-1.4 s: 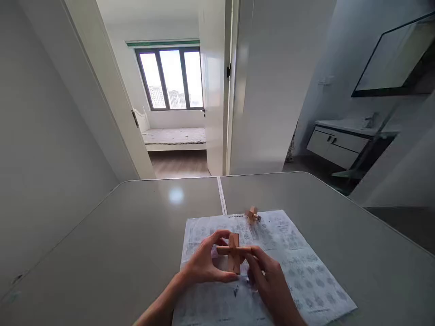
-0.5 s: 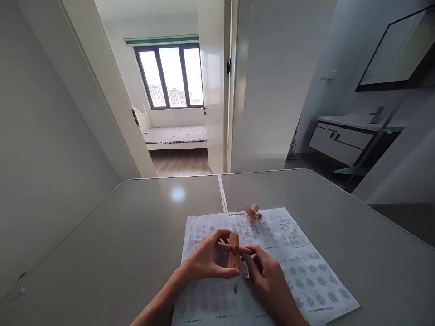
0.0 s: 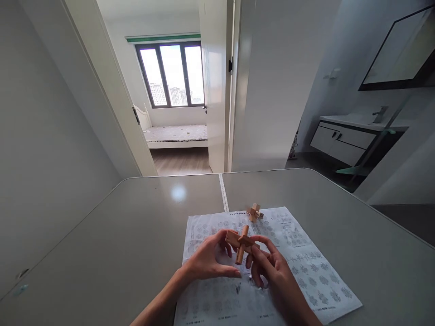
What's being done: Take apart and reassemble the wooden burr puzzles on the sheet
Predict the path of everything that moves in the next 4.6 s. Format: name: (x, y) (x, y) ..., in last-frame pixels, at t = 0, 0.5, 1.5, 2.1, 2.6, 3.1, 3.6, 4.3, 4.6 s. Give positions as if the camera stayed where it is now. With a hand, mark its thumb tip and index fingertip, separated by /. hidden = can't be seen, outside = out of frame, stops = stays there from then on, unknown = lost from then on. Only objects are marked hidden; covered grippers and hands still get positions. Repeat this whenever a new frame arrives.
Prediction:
reddish slotted wooden slat with side notch: (245, 242) (241, 244) (245, 241) (244, 244) (243, 244) (242, 240) (243, 240) (239, 247) (224, 228)
reddish slotted wooden slat: (242, 246) (238, 253) (245, 257) (240, 257) (239, 256) (239, 252) (239, 249) (248, 236) (249, 241)
brown wooden slat with C-shaped slot: (241, 244) (237, 250) (239, 248) (238, 248) (237, 249) (243, 248) (247, 249) (256, 245) (254, 242)
left hand: (244, 280)/(241, 239) (240, 281)/(241, 234) (242, 259)/(247, 238) (243, 279)/(247, 237) (244, 279)/(247, 239) (243, 269)/(246, 238) (244, 266)/(246, 236) (242, 252)/(246, 243) (225, 227)/(226, 228)
right hand: (253, 245)/(247, 241) (251, 251)/(245, 252) (255, 246)/(250, 248) (253, 250)/(250, 254) (252, 251)/(252, 256) (256, 249)/(255, 255) (257, 249)/(257, 255) (262, 243)/(264, 246) (263, 243)/(266, 246)

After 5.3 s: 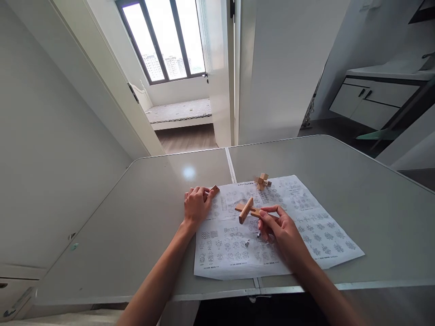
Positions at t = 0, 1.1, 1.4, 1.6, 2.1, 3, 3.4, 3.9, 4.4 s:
left hand: (213, 191)/(211, 193) (247, 238)/(247, 200) (247, 237)/(246, 200) (246, 235)/(244, 199) (245, 232)/(243, 198) stops

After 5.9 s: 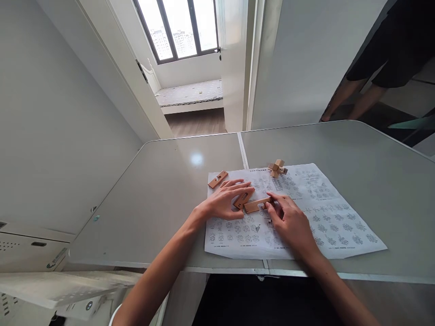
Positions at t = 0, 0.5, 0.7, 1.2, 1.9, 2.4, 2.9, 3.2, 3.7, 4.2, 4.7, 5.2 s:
reddish slotted wooden slat: (243, 198) (247, 200) (247, 200) hidden hidden (220, 180) stops
brown wooden slat with C-shaped slot: (257, 205) (254, 204) (254, 204) (258, 197) (238, 188) (227, 183) stops
pale notched wooden block: (277, 168) (277, 168) (277, 168) (277, 168) (277, 168) (277, 168) (269, 171) (247, 181) (253, 192) (248, 184) (250, 190) (251, 186)
left hand: (241, 213)/(257, 190) (259, 217)/(264, 191) (260, 214)/(266, 192) (256, 204)/(266, 191) (228, 189)/(243, 179) (245, 198)/(253, 206) (247, 196)/(252, 201) (252, 189)/(243, 172) (260, 208)/(260, 179) (258, 196)/(251, 173) (255, 199)/(260, 182) (258, 200)/(258, 176)
right hand: (268, 203)/(266, 193) (265, 207)/(260, 195) (266, 208)/(260, 195) (266, 208)/(262, 195) (266, 208)/(262, 197) (268, 198)/(266, 194) (274, 169)/(278, 182) (255, 183)/(257, 196) (257, 202)/(262, 211) (253, 192)/(250, 195) (252, 200)/(247, 213) (252, 195)/(253, 206)

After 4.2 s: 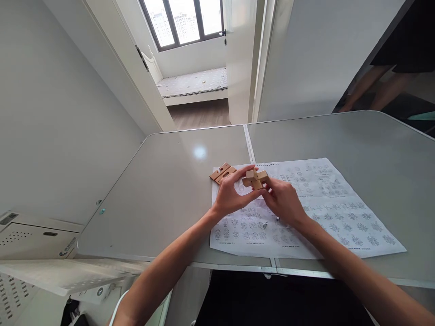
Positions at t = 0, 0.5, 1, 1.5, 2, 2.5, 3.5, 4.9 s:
left hand: (265, 193)/(259, 168) (264, 196)/(268, 178) (267, 197)/(266, 171) (271, 193)/(262, 168) (272, 194)/(263, 169) (265, 188)/(264, 167) (254, 173)/(258, 173) (259, 190)/(261, 185)
right hand: (259, 188)/(256, 190) (260, 197)/(254, 210) (260, 192)/(259, 202) (256, 185)/(260, 192) (257, 186)/(263, 195) (266, 182)/(249, 176) (251, 193)/(256, 175) (251, 195)/(254, 178)

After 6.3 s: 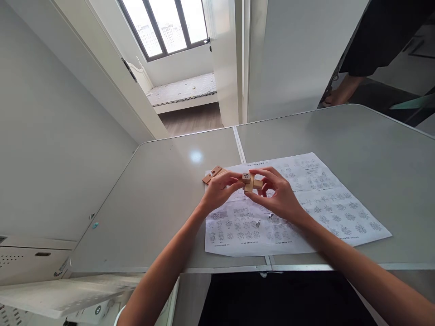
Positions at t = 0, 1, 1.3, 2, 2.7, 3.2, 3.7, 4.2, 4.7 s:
pale notched wooden block: (246, 179) (241, 185) (237, 186) (229, 178) (230, 183) hidden hidden hidden (225, 179)
pale notched wooden block: (250, 184) (244, 185) (242, 186) (241, 182) (249, 181) (245, 184) (242, 189) (246, 188) (246, 198)
pale notched wooden block: (257, 185) (251, 186) (250, 190) (250, 185) (253, 180) (249, 185) (248, 185) (252, 191) (255, 198)
left hand: (245, 184)/(246, 179) (242, 178)/(251, 178) (241, 178)/(249, 179) (232, 169)/(240, 173) (238, 183)/(240, 177) (252, 199)/(245, 171) (251, 196)/(247, 182) (252, 191)/(244, 181) (247, 184)/(238, 200)
right hand: (246, 192)/(248, 174) (244, 197)/(245, 177) (242, 197)/(245, 178) (248, 186)/(247, 182) (253, 179)/(255, 177) (249, 183)/(252, 179) (247, 186)/(249, 184) (252, 180)/(252, 179) (252, 181)/(252, 192)

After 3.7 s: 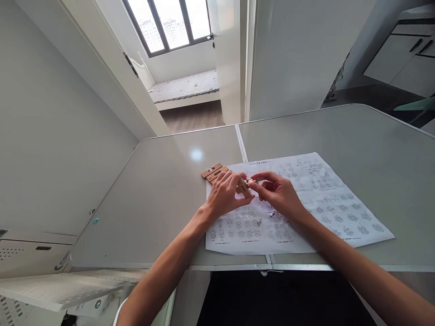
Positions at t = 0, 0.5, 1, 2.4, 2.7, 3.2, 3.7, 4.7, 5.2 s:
pale notched wooden block: (243, 187) (247, 187) (248, 196) (246, 197) (242, 191) (237, 182) (238, 186) (228, 178) (228, 178)
pale notched wooden block: (249, 184) (254, 189) (257, 196) (254, 186) (248, 180) (245, 179) (244, 186) (233, 181) (233, 181)
left hand: (252, 195)/(248, 180) (253, 189)/(246, 180) (249, 183)/(239, 198) (243, 175)/(245, 186) (240, 172)/(239, 177) (236, 170)/(235, 176) (247, 188)/(239, 191) (199, 159)/(195, 156) (189, 158)/(186, 157)
right hand: (249, 184)/(251, 182) (255, 178)/(254, 178) (254, 180)/(254, 191) (250, 183)/(253, 189) (254, 180)/(251, 180) (252, 185)/(244, 173) (253, 188)/(249, 183) (254, 187)/(248, 184) (258, 184)/(256, 191)

